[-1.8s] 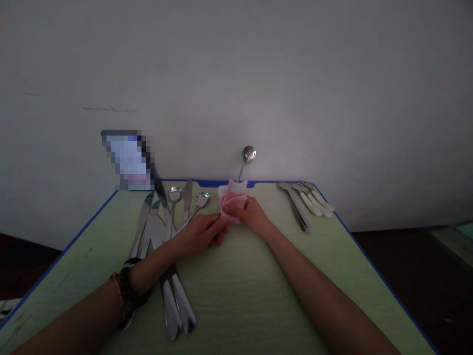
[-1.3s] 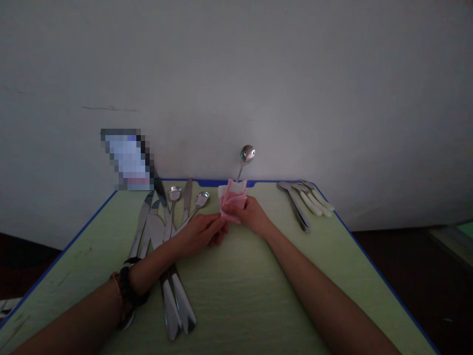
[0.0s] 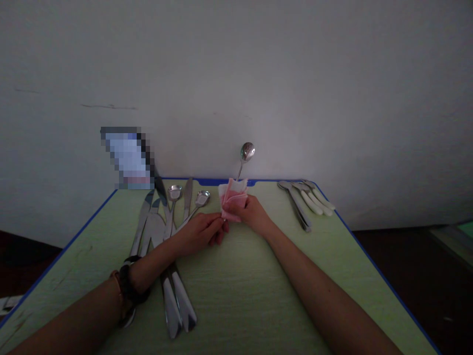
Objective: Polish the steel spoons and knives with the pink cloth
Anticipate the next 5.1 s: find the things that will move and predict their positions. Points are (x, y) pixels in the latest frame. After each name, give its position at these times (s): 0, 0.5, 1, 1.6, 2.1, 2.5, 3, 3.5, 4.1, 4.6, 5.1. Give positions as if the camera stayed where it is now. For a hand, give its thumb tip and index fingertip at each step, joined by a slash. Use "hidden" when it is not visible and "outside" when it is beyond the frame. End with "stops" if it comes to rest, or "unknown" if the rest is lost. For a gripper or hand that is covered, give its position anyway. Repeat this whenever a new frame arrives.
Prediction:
long-handled steel spoon: (237, 182) (237, 183) (237, 183) (239, 182) (239, 181) (239, 181) (239, 183) (236, 199) (232, 203) (235, 210) (231, 206)
pink and white cloth: (233, 199) (233, 199) (233, 200) (235, 198) (234, 198) (233, 198) (234, 199) (245, 193) (244, 192) (255, 185) (249, 188)
left hand: (224, 221)/(225, 233) (224, 218)/(225, 233) (223, 221)/(225, 233) (228, 220)/(228, 231) (227, 220)/(228, 231) (228, 219)/(225, 234) (228, 222)/(223, 236) (227, 226)/(221, 240) (228, 221)/(221, 236) (227, 227)/(215, 243) (225, 215)/(229, 223)
right hand: (224, 206)/(226, 211) (224, 207)/(226, 210) (224, 207)/(226, 210) (225, 206)/(223, 204) (222, 212)/(227, 212) (223, 211)/(225, 212) (224, 209)/(224, 207) (232, 197)/(231, 196) (231, 195)/(230, 195) (249, 181)/(249, 180) (238, 189)/(236, 189)

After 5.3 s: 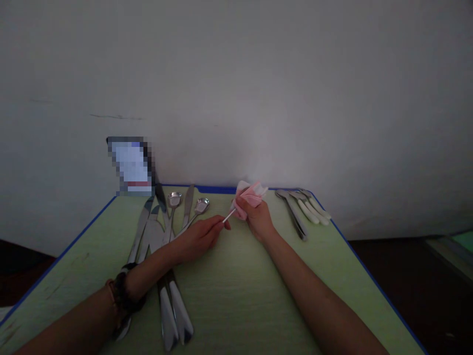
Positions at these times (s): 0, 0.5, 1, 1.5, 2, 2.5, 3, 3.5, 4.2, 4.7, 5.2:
right hand: (238, 198)/(237, 197) (242, 197)/(240, 198) (245, 197)/(240, 201) (242, 199)/(240, 199) (246, 194)/(242, 201) (242, 197)/(240, 201) (245, 192)/(240, 203) (249, 192)/(245, 204) (245, 194)/(243, 207) (246, 192)/(246, 207) (245, 193)/(242, 205)

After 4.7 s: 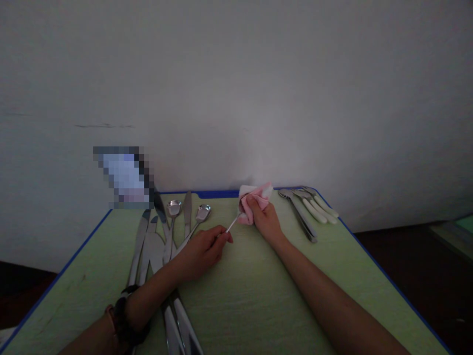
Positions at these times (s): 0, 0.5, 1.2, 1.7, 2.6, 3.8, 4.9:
long-handled steel spoon: (234, 223) (233, 222) (239, 227) (234, 215) (239, 214) stops
pink and white cloth: (254, 200) (254, 199) (268, 193) (264, 194) (267, 193) (271, 194) (275, 198)
left hand: (228, 234)/(230, 244) (228, 235)/(230, 244) (229, 232)/(224, 253) (217, 223)/(210, 245) (224, 225)/(210, 255) (225, 225)/(214, 246) (225, 223)/(214, 245)
right hand: (249, 196)/(249, 211) (247, 196)/(245, 209) (266, 187)/(258, 189) (253, 196)/(252, 196) (279, 183)/(267, 186) (282, 187)/(272, 185) (279, 187)/(268, 182)

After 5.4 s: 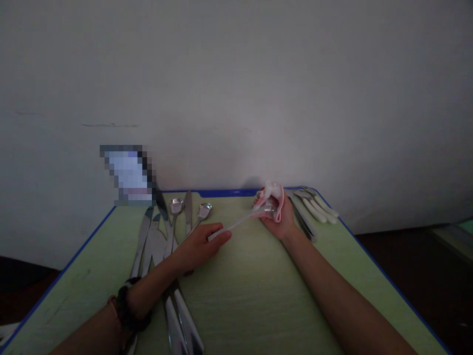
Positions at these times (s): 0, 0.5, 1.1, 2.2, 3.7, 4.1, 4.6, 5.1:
pink and white cloth: (271, 200) (266, 200) (264, 198) stops
left hand: (231, 231)/(218, 245) (230, 231)/(218, 245) (229, 231)/(232, 217) (230, 230)/(233, 218) (232, 233)/(233, 232) (233, 235)/(234, 235) (236, 237)/(237, 240) (234, 234)/(234, 219)

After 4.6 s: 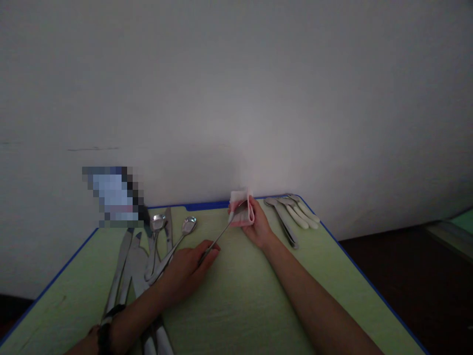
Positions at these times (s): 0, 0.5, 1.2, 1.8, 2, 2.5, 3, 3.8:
left hand: (216, 250)/(219, 254) (213, 247)/(216, 232) (205, 238)/(210, 228) (214, 249)/(218, 233) (214, 250)/(219, 238) (213, 257)/(223, 250) (217, 269)/(233, 250) (213, 262)/(226, 243)
right hand: (247, 196)/(237, 201) (249, 195)/(238, 201) (255, 196)/(238, 196) (240, 205)/(236, 203) (245, 201)/(241, 199) (249, 199)/(241, 196) (246, 198)/(237, 200) (258, 198)/(248, 197)

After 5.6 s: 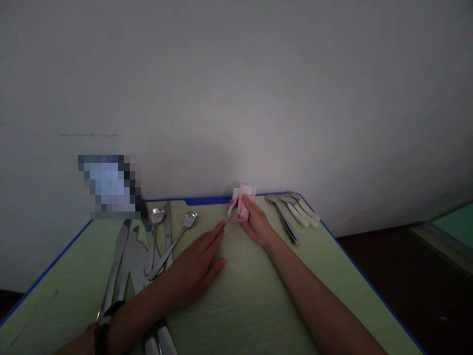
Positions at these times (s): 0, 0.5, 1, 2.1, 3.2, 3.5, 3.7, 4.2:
long-handled steel spoon: (224, 224) (223, 223) (223, 225) (228, 235) (225, 238) stops
left hand: (222, 260)/(228, 230) (222, 255)/(227, 229) (222, 255)/(227, 229) (224, 262)/(229, 261) (225, 268)/(227, 269) (225, 267)/(228, 269) (224, 268)/(227, 269) (227, 277)/(215, 279)

